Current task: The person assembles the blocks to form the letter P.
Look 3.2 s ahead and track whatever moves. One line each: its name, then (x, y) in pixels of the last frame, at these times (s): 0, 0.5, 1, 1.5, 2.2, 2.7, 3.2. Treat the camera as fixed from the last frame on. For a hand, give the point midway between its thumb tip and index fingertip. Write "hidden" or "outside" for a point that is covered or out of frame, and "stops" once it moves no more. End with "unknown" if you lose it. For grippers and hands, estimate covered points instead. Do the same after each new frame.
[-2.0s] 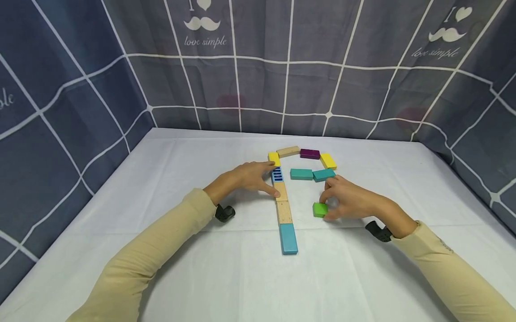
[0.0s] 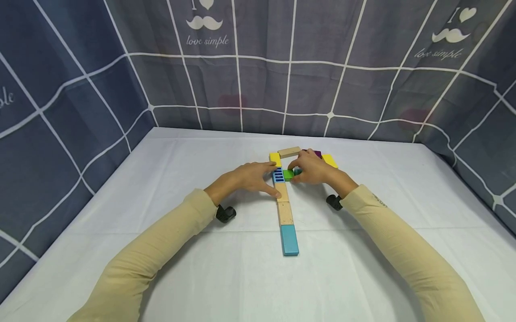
right hand: (288, 177) (289, 176) (296, 177) (299, 176) (326, 179) stops

